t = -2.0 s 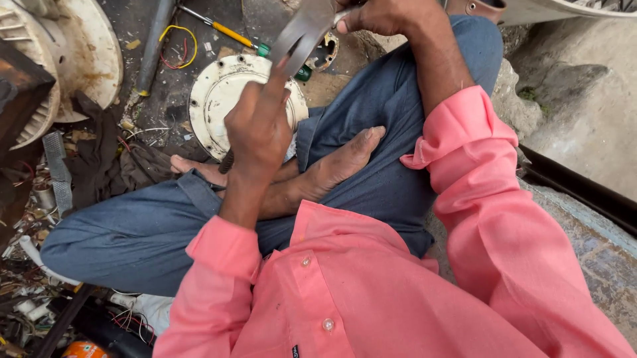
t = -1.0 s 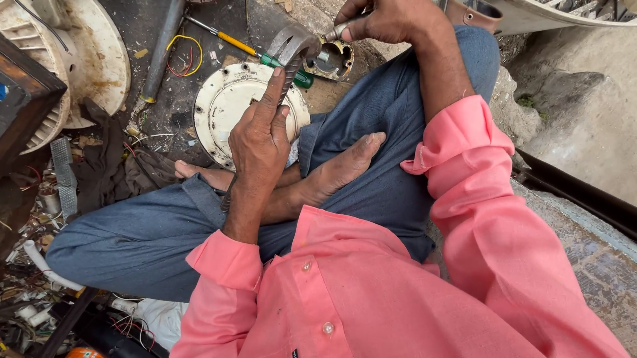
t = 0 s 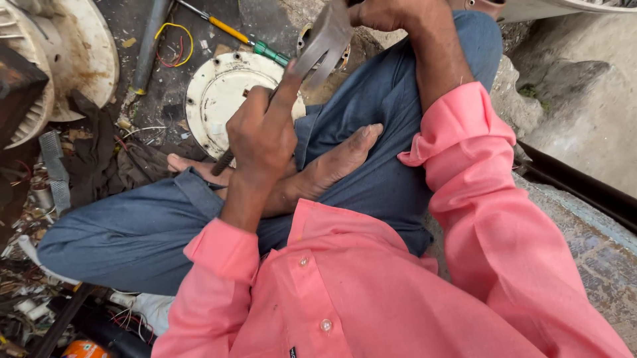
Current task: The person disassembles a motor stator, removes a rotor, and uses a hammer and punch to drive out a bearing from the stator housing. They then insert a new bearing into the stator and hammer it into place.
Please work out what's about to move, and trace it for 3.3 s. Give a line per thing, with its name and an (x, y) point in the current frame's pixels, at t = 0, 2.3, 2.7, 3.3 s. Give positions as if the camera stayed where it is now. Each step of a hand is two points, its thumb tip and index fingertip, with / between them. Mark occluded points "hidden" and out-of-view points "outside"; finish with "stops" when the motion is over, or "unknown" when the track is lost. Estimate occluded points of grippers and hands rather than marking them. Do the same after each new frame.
claw hammer with ribbed steel handle: (284, 89) (271, 111) (263, 100) (282, 98)
left hand: (284, 93)/(298, 52) (282, 101)/(302, 57) (276, 97)/(275, 64) (290, 89)/(302, 48)

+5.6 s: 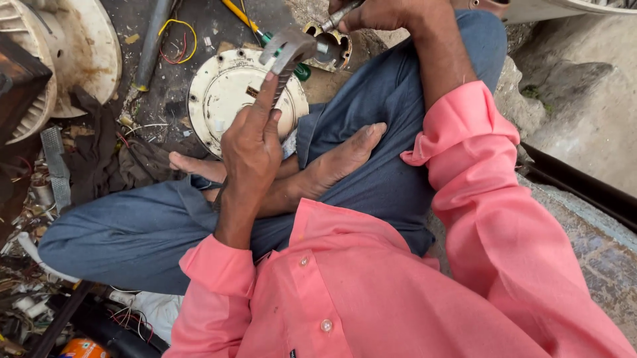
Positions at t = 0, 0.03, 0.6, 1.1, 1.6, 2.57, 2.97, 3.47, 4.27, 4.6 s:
claw hammer with ribbed steel handle: (269, 107) (264, 106) (272, 89) (270, 98) (174, 148) (285, 100) (280, 101) (273, 92) (279, 103) (254, 116)
left hand: (276, 110)/(271, 74) (274, 113)/(267, 77) (287, 92)/(283, 53) (287, 93)/(300, 50) (194, 154)/(161, 120) (296, 88)/(308, 48) (296, 90)/(311, 46) (294, 83)/(293, 41) (291, 90)/(307, 53) (282, 93)/(295, 50)

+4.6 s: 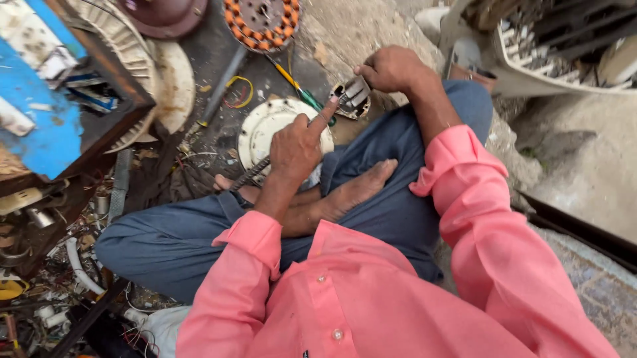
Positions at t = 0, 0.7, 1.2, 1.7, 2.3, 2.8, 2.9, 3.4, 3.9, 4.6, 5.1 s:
claw hammer with ribbed steel handle: (297, 139) (143, 241) stops
steel shaft with holes: hidden (331, 109) (218, 229) (226, 244) (200, 290) (233, 297) (232, 298) (230, 288) (221, 266) (211, 8) outside
left hand: (317, 129)/(333, 98) (162, 213)/(162, 209) (202, 243)/(189, 228) (193, 270)/(185, 256) (159, 315)/(152, 298) (201, 321)/(178, 315) (200, 321)/(177, 317) (200, 315)/(188, 298) (183, 295)/(172, 276) (201, 10)/outside outside
right hand: (358, 71)/(368, 74) (327, 98)/(326, 103) (241, 227)/(231, 218) (263, 233)/(257, 212) (256, 282)/(244, 257) (237, 311)/(230, 284) (239, 312)/(233, 284) (237, 300)/(230, 275) (277, 252)/(271, 231) (321, 143)/(321, 134) (322, 142)/(320, 134)

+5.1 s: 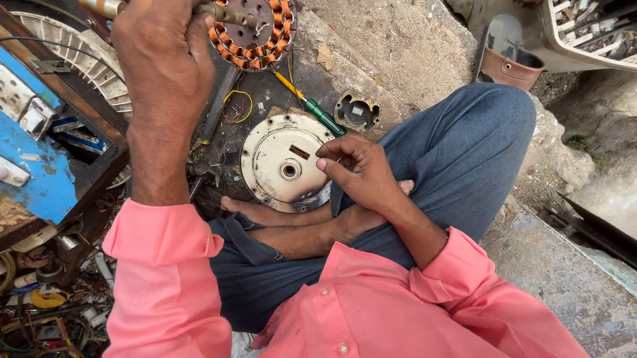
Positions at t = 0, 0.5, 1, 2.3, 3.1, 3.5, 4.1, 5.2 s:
steel shaft with holes: (217, 13) (301, 174) (266, 201) (274, 205) (319, 153) (303, 163) (257, 184) (258, 191)
round white motor cover: (290, 163) (290, 163) (290, 163) (290, 163) (280, 161) (207, 190) (194, 232) (202, 243)
left hand: (200, 11)/(204, 2) (255, 183)/(256, 166) (253, 213)/(249, 202) (242, 223)/(236, 211) (287, 205)/(271, 173) (214, 270)/(185, 211) (159, 306)/(149, 251) (162, 307)/(150, 267)
right hand: (323, 164)/(322, 153) (338, 189)/(333, 158) (313, 205)/(300, 173) (303, 207)/(294, 174) (330, 155)/(329, 140) (310, 165)/(310, 153) (264, 182)/(255, 178) (257, 190)/(253, 189)

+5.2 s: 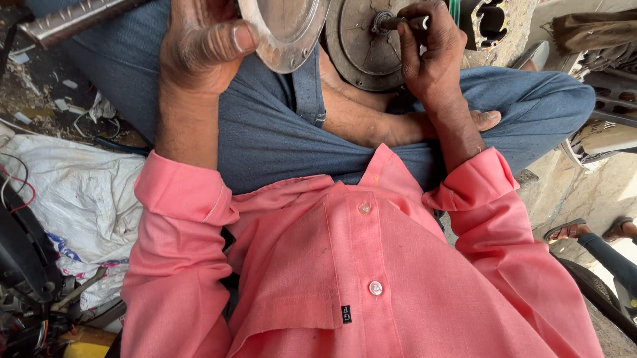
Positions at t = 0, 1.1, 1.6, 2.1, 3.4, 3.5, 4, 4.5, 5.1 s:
claw hammer with ribbed steel handle: (99, 8) (99, 8) (99, 8) outside (323, 41) (312, 40) (241, 57) (171, 8) (279, 18)
steel shaft with holes: (406, 23) (425, 6) (423, 5) (417, 5) hidden hidden (480, 9) (533, 49) (602, 13)
round white motor cover: (284, 15) (336, 2) hidden hidden hidden hidden outside stops
left hand: (243, 43)/outside (346, 62)/(324, 0) unknown
right hand: (401, 21)/(407, 15) (426, 5)/outside (414, 5)/outside (401, 5)/outside (404, 10)/(408, 1) (402, 15)/(410, 7) outside (568, 53)/(543, 39) outside

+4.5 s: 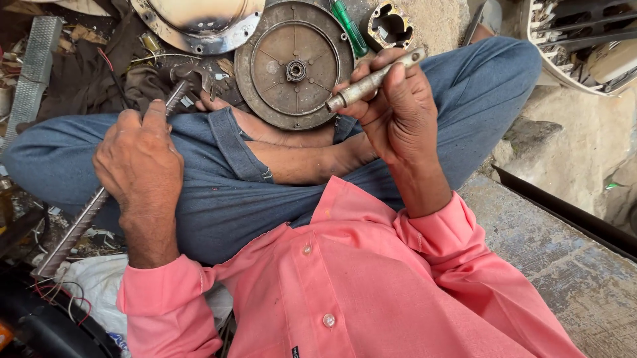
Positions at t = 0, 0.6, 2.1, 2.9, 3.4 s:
claw hammer with ribbed steel handle: (134, 154) (249, 110) (431, 31) (446, 30) (442, 25)
steel shaft with holes: (376, 79) outside (412, 10) (405, 11) (410, 11)
left hand: (164, 128)/(155, 111) (253, 119)/(239, 81) (400, 41)/(436, 5) (410, 40)/outside (406, 41)/outside
right hand: (403, 70)/(380, 67) outside outside/(407, 6) outside/(405, 9) outside/(409, 5)

